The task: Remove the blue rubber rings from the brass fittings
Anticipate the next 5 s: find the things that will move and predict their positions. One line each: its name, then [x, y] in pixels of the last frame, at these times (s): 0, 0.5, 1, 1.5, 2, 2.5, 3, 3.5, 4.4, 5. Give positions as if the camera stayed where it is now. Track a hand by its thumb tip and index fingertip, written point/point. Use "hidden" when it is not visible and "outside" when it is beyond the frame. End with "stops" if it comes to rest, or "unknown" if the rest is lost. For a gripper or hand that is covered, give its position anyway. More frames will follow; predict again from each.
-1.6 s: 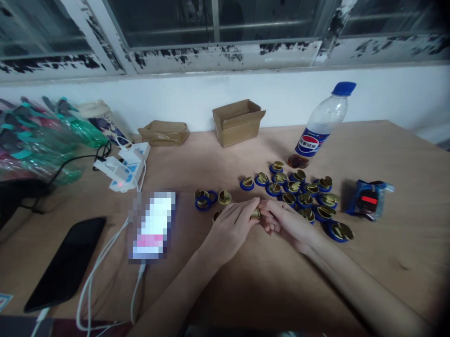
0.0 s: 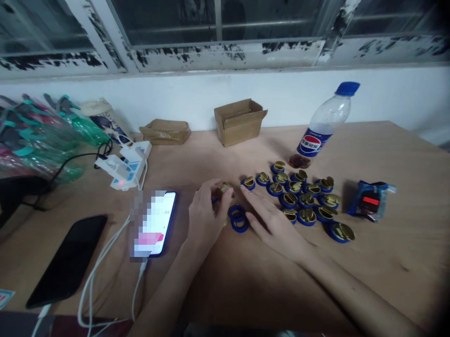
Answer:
brass fitting: [226, 190] [226, 193] [225, 189] [220, 181] [220, 185] [224, 189] hidden hidden [220, 187] [220, 187]
brass fitting: [248, 181] [248, 181] [248, 181] [248, 181] [248, 181] [248, 181] [248, 181] [251, 185] [244, 201] [244, 203]
blue rubber ring: [249, 185] [249, 185] [249, 185] [249, 185] [249, 185] [249, 185] [249, 185] [251, 190] [240, 195] [240, 200]
left hand: [228, 192]/[222, 184] [232, 197]/[222, 189] [227, 194]/[221, 185] [220, 186]/[220, 177] [225, 187]/[223, 181] [221, 187]/[225, 187] [220, 186]/[224, 185] [222, 190]/[226, 189] [249, 208]/[251, 191] [248, 210]/[252, 193]
right hand: [251, 216]/[242, 188] [259, 208]/[251, 187] [262, 206]/[253, 197] [260, 208]/[253, 203] [260, 209]/[252, 205] [264, 204]/[256, 200] [262, 190]/[254, 181] [256, 178]/[253, 181] [254, 207]/[250, 192] [255, 208]/[254, 196]

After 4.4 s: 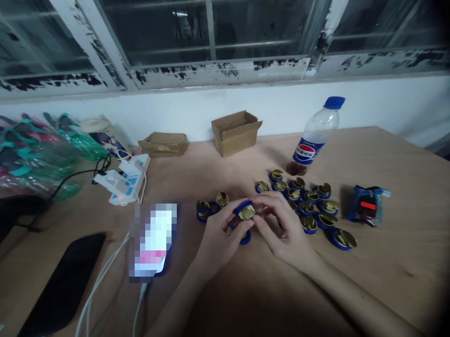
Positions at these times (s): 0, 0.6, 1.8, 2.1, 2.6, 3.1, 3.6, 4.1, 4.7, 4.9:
blue rubber ring: [243, 207] [243, 212] [243, 218] [244, 221] [243, 220] [242, 222] [242, 220] [243, 220] [240, 205] [245, 206]
left hand: [251, 219]/[252, 201] [251, 222]/[254, 204] [250, 222]/[256, 209] [252, 224]/[260, 214] [252, 223]/[255, 206] [252, 223]/[257, 210] [252, 222]/[256, 209] [251, 221]/[256, 211] [244, 210]/[248, 201] [242, 210]/[248, 202]
right hand: [257, 218]/[252, 204] [257, 219]/[256, 207] [258, 222]/[257, 223] [261, 224]/[257, 223] [261, 221]/[257, 211] [259, 225]/[255, 218] [259, 222]/[254, 215] [258, 222]/[253, 218] [261, 217]/[261, 204] [258, 216]/[255, 206]

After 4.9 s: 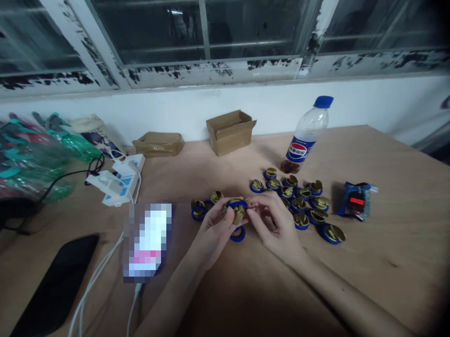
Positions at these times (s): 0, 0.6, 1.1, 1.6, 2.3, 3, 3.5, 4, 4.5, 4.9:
blue rubber ring: [238, 204] [239, 206] [240, 210] [238, 205] [242, 202] [242, 203] [242, 207] [240, 208] [241, 210] [243, 211]
left hand: [236, 207]/[241, 200] [239, 211]/[244, 203] [242, 213]/[246, 206] [239, 207]/[232, 206] [239, 212]/[232, 201] [238, 212]/[230, 203] [238, 216]/[231, 209] [236, 216]/[229, 211] [237, 217]/[230, 211] [234, 209]/[228, 205]
right hand: [252, 213]/[248, 204] [250, 216]/[246, 207] [253, 216]/[250, 213] [249, 214]/[248, 209] [254, 210]/[253, 208] [253, 212]/[252, 211] stops

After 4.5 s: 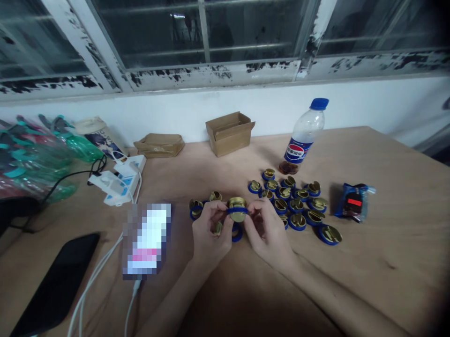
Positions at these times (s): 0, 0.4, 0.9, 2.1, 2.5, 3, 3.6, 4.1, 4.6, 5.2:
brass fitting: [237, 210] [239, 212] [231, 204] [227, 203] [236, 211] [241, 214] [241, 217] hidden hidden [220, 202]
left hand: [234, 218]/[227, 211] [230, 209]/[225, 205] [227, 206]/[221, 194] [233, 215]/[231, 197] [233, 218]/[240, 198] [234, 222]/[246, 202] [236, 222]/[246, 203] [240, 225]/[250, 206] [244, 225]/[250, 206] [225, 207]/[219, 195]
right hand: [247, 217]/[247, 214] [250, 215]/[248, 212] [246, 220]/[243, 218] [249, 216]/[243, 209] [245, 218]/[239, 217] [245, 223]/[250, 224] [244, 220]/[248, 226] [246, 220]/[258, 230] [248, 214]/[260, 228] [245, 209]/[240, 203]

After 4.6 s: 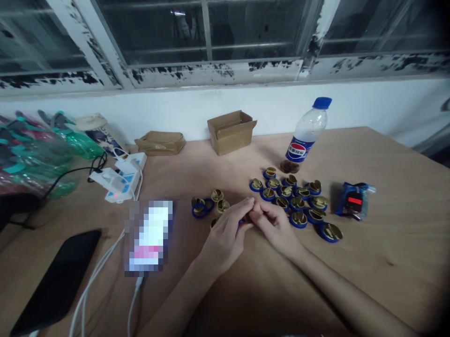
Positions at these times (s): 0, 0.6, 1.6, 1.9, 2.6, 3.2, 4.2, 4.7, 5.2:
brass fitting: hidden [224, 199] [221, 203] [216, 200] [214, 202] [215, 204] hidden hidden hidden
brass fitting: [281, 201] [281, 201] [281, 201] [281, 201] [281, 201] hidden hidden [251, 207] [246, 206]
blue rubber ring: [281, 205] [281, 205] [281, 205] [281, 205] [281, 205] hidden hidden [248, 210] [242, 204]
left hand: [247, 222]/[254, 203] [228, 204]/[222, 191] [228, 204]/[224, 191] [220, 203]/[222, 193] [217, 205]/[218, 200] [219, 208]/[216, 199] [214, 200]/[216, 196] [238, 208]/[239, 207] [247, 210]/[250, 213]
right hand: [251, 211]/[262, 225] [248, 206]/[243, 200] [242, 215]/[239, 188] [246, 213]/[242, 191] [245, 217]/[238, 207] [278, 199]/[273, 188] [287, 199]/[277, 184] [264, 204]/[258, 202] [251, 225]/[250, 218]

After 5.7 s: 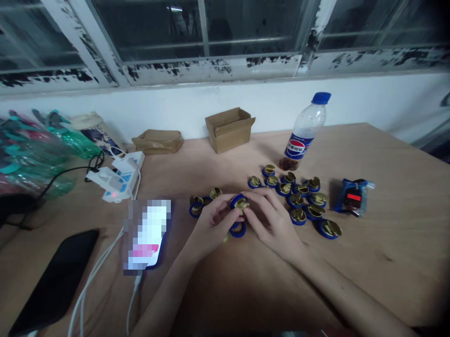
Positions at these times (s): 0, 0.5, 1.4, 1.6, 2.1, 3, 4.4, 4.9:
right hand: [249, 209]/[243, 195] [250, 211]/[248, 200] [251, 211]/[248, 203] [251, 213]/[249, 206] [248, 212]/[250, 207] [248, 212]/[248, 209] [250, 211]/[249, 205] [252, 212]/[251, 210]

